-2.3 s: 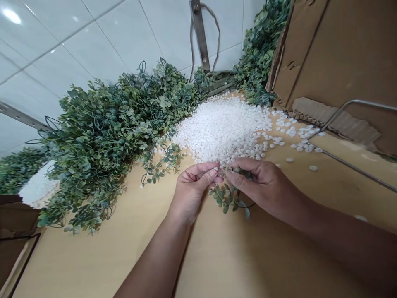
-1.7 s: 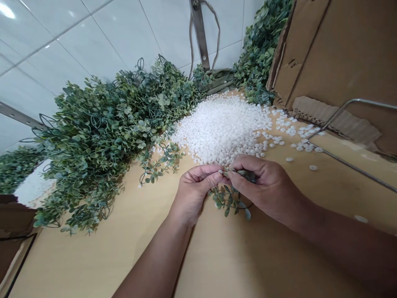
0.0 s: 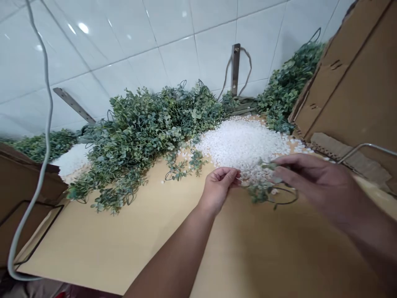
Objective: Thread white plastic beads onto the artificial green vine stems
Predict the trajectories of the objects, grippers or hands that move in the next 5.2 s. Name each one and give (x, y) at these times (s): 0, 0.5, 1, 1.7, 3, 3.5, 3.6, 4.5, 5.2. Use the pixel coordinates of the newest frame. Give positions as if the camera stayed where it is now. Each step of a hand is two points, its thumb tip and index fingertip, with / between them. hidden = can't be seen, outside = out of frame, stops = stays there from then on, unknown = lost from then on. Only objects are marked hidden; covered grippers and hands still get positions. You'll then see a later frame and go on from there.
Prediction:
artificial green vine sprig: (197, 161) (197, 161) (196, 163) (252, 176) (267, 228) (272, 226) (271, 224) (262, 216) (262, 217)
white plastic bead: hidden hidden hidden hidden hidden (239, 178) (240, 178) (244, 183) (245, 183)
left hand: (241, 169)/(240, 174) (247, 171)/(246, 179) (246, 179)/(240, 183) (240, 171)/(240, 163) (228, 182)/(226, 183) (245, 182)/(241, 177) (244, 180)/(241, 177) (249, 185)/(244, 182) (252, 186)/(246, 182)

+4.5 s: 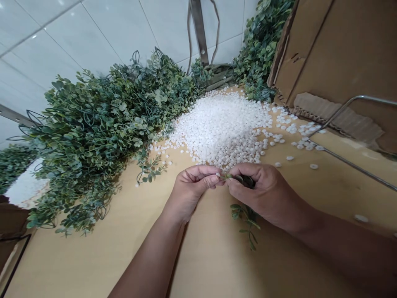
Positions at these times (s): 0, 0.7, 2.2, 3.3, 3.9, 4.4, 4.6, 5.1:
artificial green vine sprig: (244, 209) (244, 209) (242, 206) (252, 170) (240, 176) (248, 181) (247, 191) (241, 204)
left hand: (224, 178)/(220, 173) (228, 178)/(222, 173) (229, 178)/(223, 172) (246, 186)/(237, 167) (229, 180)/(234, 176) (224, 176)/(227, 170) (223, 172)/(228, 170) (223, 175)/(225, 182)
right hand: (229, 183)/(236, 193) (232, 180)/(243, 191) (230, 178)/(233, 190) (250, 141)/(252, 149) (229, 182)/(228, 174) (235, 164)/(229, 155) (231, 176)/(223, 150) (226, 180)/(227, 190)

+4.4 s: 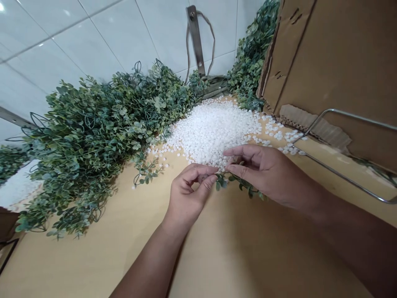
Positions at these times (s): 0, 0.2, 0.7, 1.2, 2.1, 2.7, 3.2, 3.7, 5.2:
artificial green vine sprig: (239, 182) (237, 191) (231, 203) (234, 197) (222, 204) (221, 198) (223, 196) (224, 196) (227, 203)
left hand: (217, 177)/(219, 171) (215, 173)/(220, 171) (215, 175)/(217, 182) (193, 168)/(194, 163) (205, 166)/(203, 160) (219, 175)/(217, 168) (217, 174)/(215, 168) (216, 172)/(214, 167) (223, 177)/(219, 171)
right hand: (227, 166)/(222, 158) (223, 177)/(216, 154) (218, 180)/(219, 190) (223, 175)/(227, 185) (215, 183)/(217, 191) (219, 178)/(218, 183) (221, 177)/(220, 182) (222, 178)/(221, 185) (223, 180)/(225, 188)

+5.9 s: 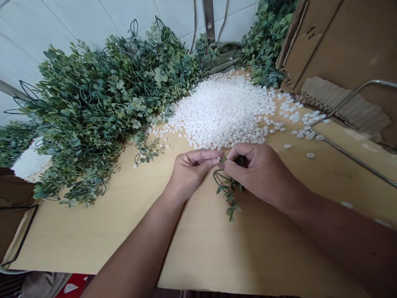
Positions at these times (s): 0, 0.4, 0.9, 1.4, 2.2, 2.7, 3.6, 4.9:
artificial green vine sprig: (228, 186) (225, 186) (224, 183) (223, 185) (224, 186) (226, 188) (225, 185) (246, 148)
left hand: (229, 160)/(224, 156) (228, 160)/(223, 157) (227, 157)/(222, 155) (226, 156)/(221, 154) (224, 156)/(219, 153) (224, 157)/(221, 154) (224, 154)/(218, 151) (244, 178)/(242, 158)
right hand: (227, 164)/(229, 172) (225, 164)/(227, 172) (223, 161)/(223, 168) (222, 161)/(223, 168) (220, 162)/(220, 167) (221, 160)/(221, 165) (222, 159)/(220, 164) (249, 123)/(252, 127)

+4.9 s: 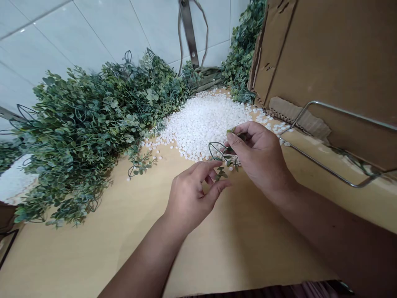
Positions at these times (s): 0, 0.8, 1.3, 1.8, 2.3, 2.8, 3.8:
artificial green vine sprig: (226, 156) (213, 179) (232, 191) (224, 194) (221, 194) (217, 195) (219, 202)
white plastic bead: hidden hidden (191, 187) (192, 170) (195, 167) (196, 168) (197, 171)
left hand: (226, 183)/(224, 165) (208, 178)/(207, 177) (192, 192)/(195, 190) (199, 173)/(198, 166) (201, 170)/(197, 163) (203, 170)/(198, 165) (204, 172)/(201, 170)
right hand: (226, 136)/(229, 139) (204, 189)/(209, 189) (212, 165)/(214, 173) (201, 177)/(205, 180) (202, 171)/(202, 175) (206, 170)/(206, 174) (202, 173)/(205, 180)

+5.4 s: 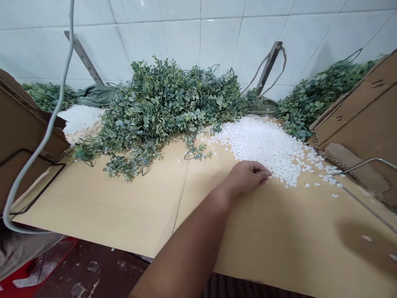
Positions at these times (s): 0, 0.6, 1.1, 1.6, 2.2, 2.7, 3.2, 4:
artificial green vine sprig: (195, 151) (190, 145) (244, 140) (271, 185) (278, 196) (288, 195) (276, 198) (275, 199)

